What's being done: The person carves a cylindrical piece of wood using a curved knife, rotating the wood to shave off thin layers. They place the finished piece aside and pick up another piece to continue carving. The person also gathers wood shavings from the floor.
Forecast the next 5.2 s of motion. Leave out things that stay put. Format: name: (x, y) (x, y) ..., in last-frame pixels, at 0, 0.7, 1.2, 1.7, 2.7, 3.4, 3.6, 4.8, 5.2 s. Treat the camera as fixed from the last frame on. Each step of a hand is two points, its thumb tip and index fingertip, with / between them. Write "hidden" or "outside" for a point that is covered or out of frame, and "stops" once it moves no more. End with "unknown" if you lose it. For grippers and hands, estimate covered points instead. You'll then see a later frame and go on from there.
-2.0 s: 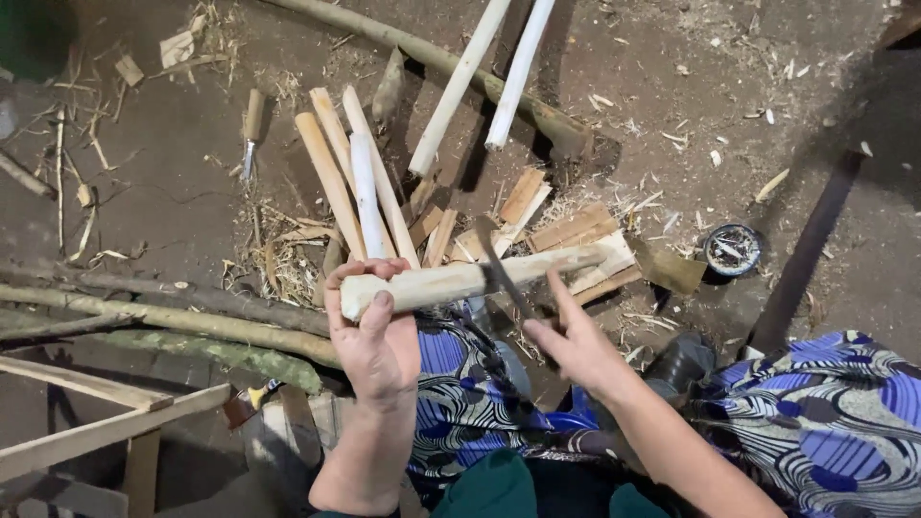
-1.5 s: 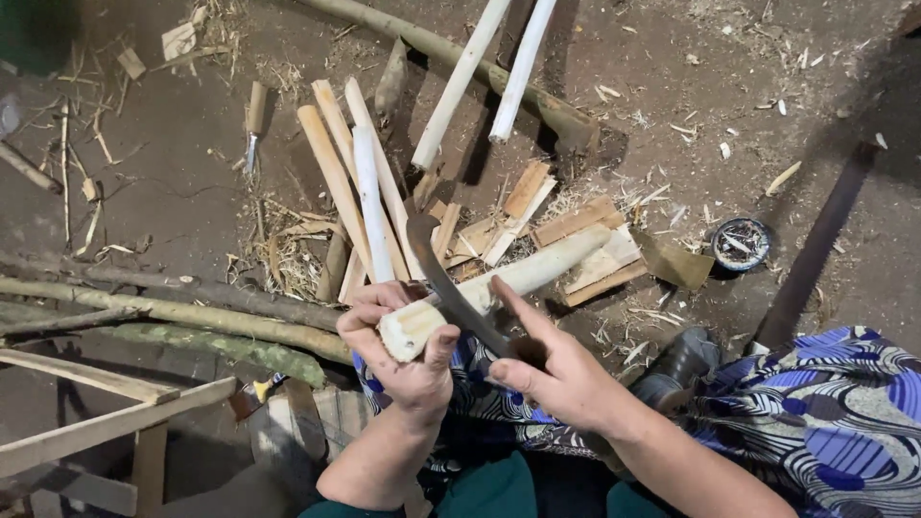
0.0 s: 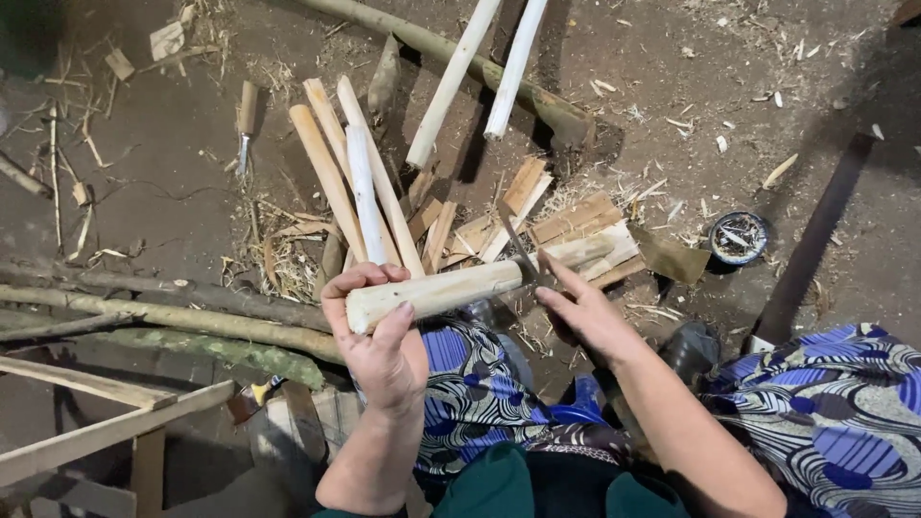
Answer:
peeled cylindrical wooden stick: (478, 281) (477, 282) (481, 286) (481, 291) (489, 288) (492, 254) (485, 231) (471, 230) (470, 232)
curved knife with long handle: (541, 285) (497, 339) (494, 335) (499, 330) (520, 296) (555, 271) (552, 259) (532, 255) (533, 248)
left hand: (419, 299)/(356, 282) (412, 305)/(365, 285) (413, 310)/(368, 304) (423, 311)/(378, 304) (418, 338)/(377, 314) (412, 260)/(376, 239) (425, 199)/(390, 198) (411, 208)/(371, 214) (407, 215)/(366, 218)
right hand: (537, 288)/(542, 249) (497, 355)/(510, 274) (492, 353)/(508, 279) (507, 346)/(518, 277) (521, 308)/(507, 265) (549, 259)/(553, 230) (546, 257)/(557, 233) (531, 249)/(552, 217) (534, 245)/(549, 218)

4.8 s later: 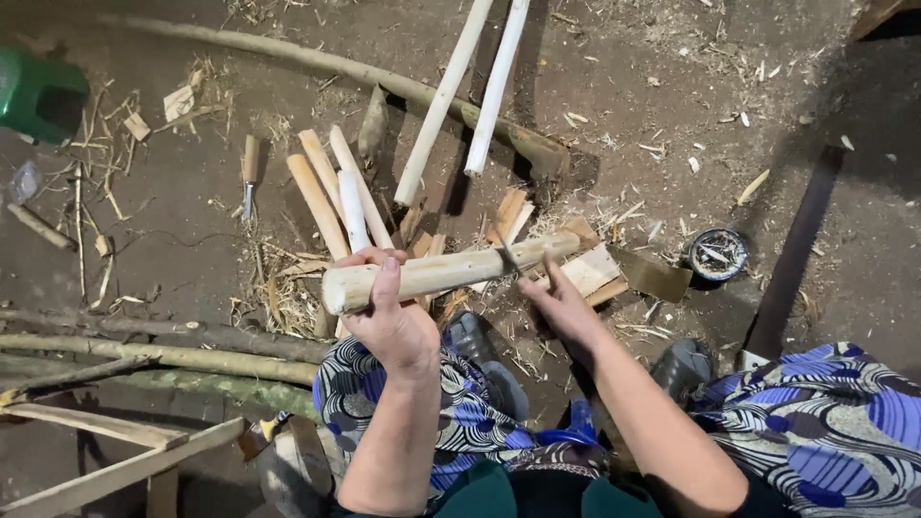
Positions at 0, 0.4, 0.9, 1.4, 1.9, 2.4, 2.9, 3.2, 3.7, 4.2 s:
curved knife with long handle: (525, 285) (528, 278) (533, 275) (523, 288) (583, 265) (508, 302) (509, 298) (505, 303) (506, 296) (538, 282)
left hand: (394, 254)/(357, 261) (391, 260)/(353, 265) (403, 258)/(361, 262) (418, 265)/(361, 260) (349, 271)/(356, 256) (347, 278)/(353, 275) (340, 290)/(349, 288) (335, 297)/(344, 291) (334, 291)/(345, 290) (326, 292)/(343, 294)
right hand: (522, 281)/(545, 247) (525, 276)/(544, 248) (528, 272)/(526, 254) (519, 290)/(521, 251) (575, 253)/(581, 226) (505, 297)/(523, 255) (506, 294)/(528, 255) (501, 305)/(524, 264) (496, 298)/(532, 259) (499, 283)/(545, 265)

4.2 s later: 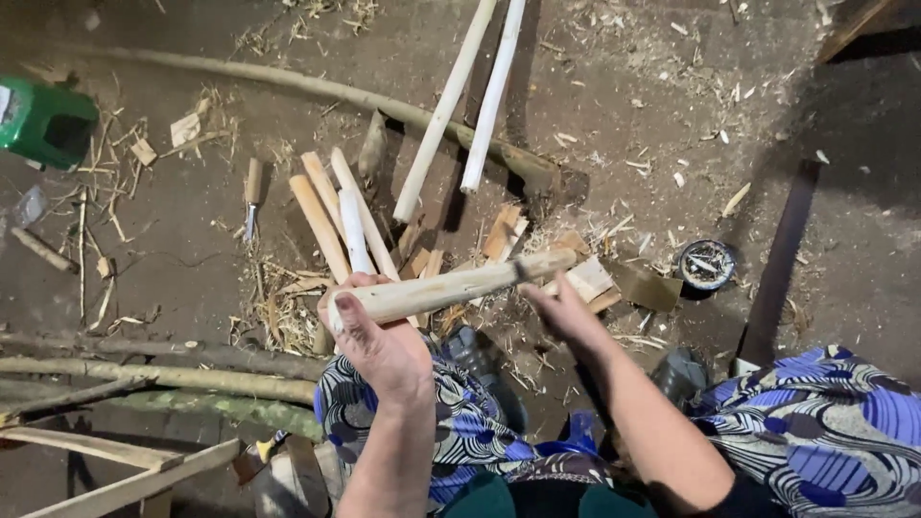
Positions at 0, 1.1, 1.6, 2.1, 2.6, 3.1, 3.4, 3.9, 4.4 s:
peeled cylindrical wooden stick: (452, 288) (457, 286) (463, 287) (458, 279) (453, 282) (454, 281) (452, 282) (444, 268) (293, 288)
curved knife with long handle: (532, 291) (537, 288) (520, 298) (519, 305) (512, 309) (521, 305) (567, 298) (542, 288) (563, 276)
left hand: (330, 294)/(346, 297) (379, 307)/(369, 281) (386, 321)/(384, 278) (375, 305)/(368, 253) (361, 296)/(358, 274) (355, 300)/(350, 277) (352, 294)/(350, 275) (419, 249)/(410, 247) (237, 289)/(272, 265)
right hand: (494, 291)/(539, 275) (525, 284)/(523, 260) (511, 298)/(503, 265) (512, 298)/(519, 269) (509, 318)/(527, 283) (507, 307)/(528, 277) (559, 282)/(577, 277) (539, 284)/(561, 275) (562, 281)/(554, 263)

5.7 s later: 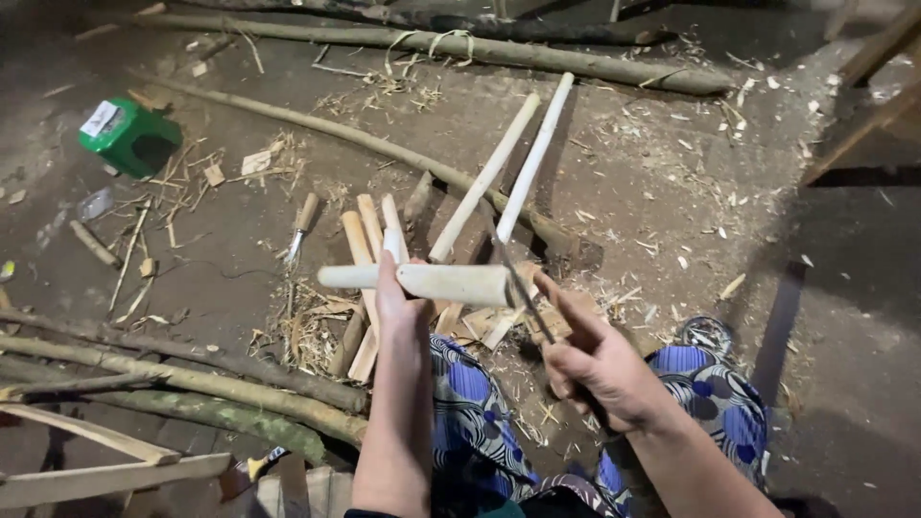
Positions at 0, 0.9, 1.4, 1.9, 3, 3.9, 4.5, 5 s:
peeled cylindrical wooden stick: (420, 281) (449, 288) (464, 289) (479, 290) (471, 317) (491, 330) (473, 320) (472, 340)
curved knife with long handle: (547, 334) (582, 315) (579, 310) (565, 308) (573, 333) (566, 344) (570, 331) (561, 350)
left hand: (378, 255)/(408, 256) (433, 268)/(429, 283) (445, 262)/(446, 282) (514, 308)/(505, 247) (553, 335)/(519, 312) (514, 349)/(526, 321) (541, 327)/(520, 318) (516, 351)/(496, 343)
right hand: (544, 352)/(544, 268) (567, 309)/(581, 269) (568, 302)/(571, 266) (563, 311)/(558, 288) (559, 330)/(568, 287) (551, 342)/(559, 298) (554, 327)/(562, 286) (542, 348)/(557, 314)

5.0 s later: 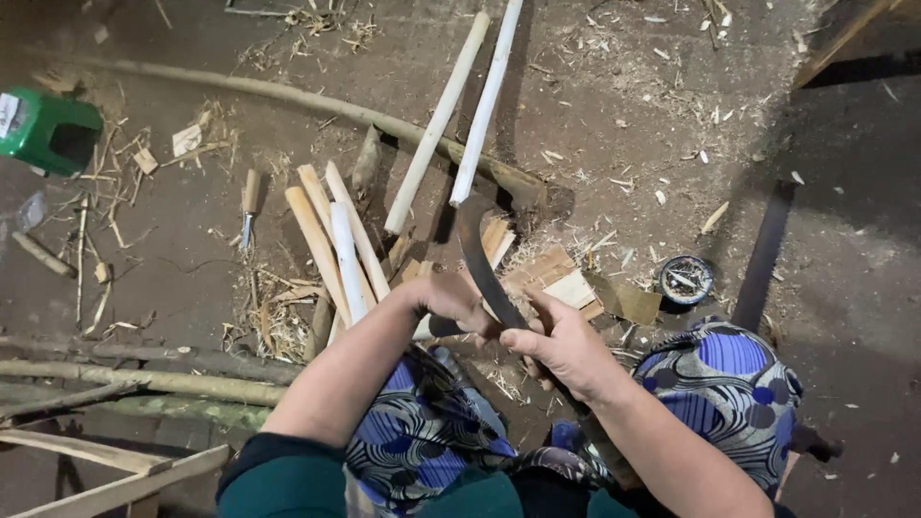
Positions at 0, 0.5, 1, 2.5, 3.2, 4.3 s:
peeled cylindrical wooden stick: (435, 327) (432, 323) (431, 310) (424, 313) (434, 304) (427, 303)
curved knife with long handle: (524, 332) (526, 332) (530, 310) (518, 330) (543, 301) (536, 322)
left hand: (483, 332)/(461, 326) (498, 340)/(494, 313) (511, 303)/(482, 290) (483, 326)/(467, 320) (502, 312)/(490, 278) (524, 329)/(482, 298)
right hand: (500, 336)/(520, 290) (505, 338)/(521, 283) (508, 304)/(528, 263) (502, 338)/(511, 296) (537, 298)/(518, 285) (526, 327)/(531, 279)

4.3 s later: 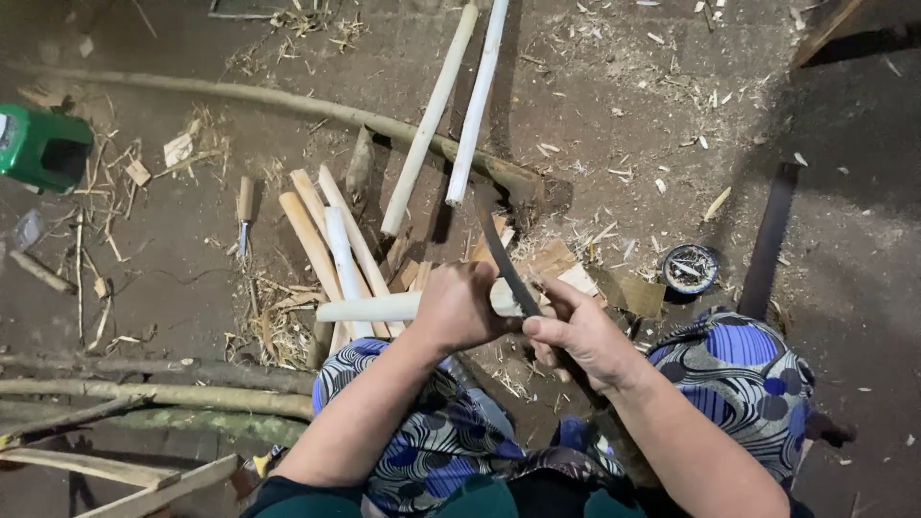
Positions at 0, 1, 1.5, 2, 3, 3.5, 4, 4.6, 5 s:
peeled cylindrical wooden stick: (426, 305) (422, 310) (431, 304) (437, 311) (439, 307) (447, 301) (439, 313) (445, 296) (435, 302)
curved knife with long handle: (538, 319) (539, 312) (559, 307) (541, 319) (536, 322) (529, 327) (532, 318) (538, 308) (528, 322)
left hand: (526, 327)/(482, 297) (525, 331)/(493, 290) (524, 302)/(494, 253) (514, 300)/(507, 257) (514, 301)/(514, 268) (496, 302)/(512, 265) (504, 299)/(490, 285) (484, 309)/(485, 290) (502, 310)/(507, 265)
right hand: (528, 326)/(532, 276) (526, 313)/(530, 280) (551, 312)/(539, 255) (522, 331)/(538, 265) (511, 332)/(522, 284) (503, 340)/(524, 282) (507, 323)/(514, 288) (524, 312)/(527, 274) (514, 333)/(520, 273)

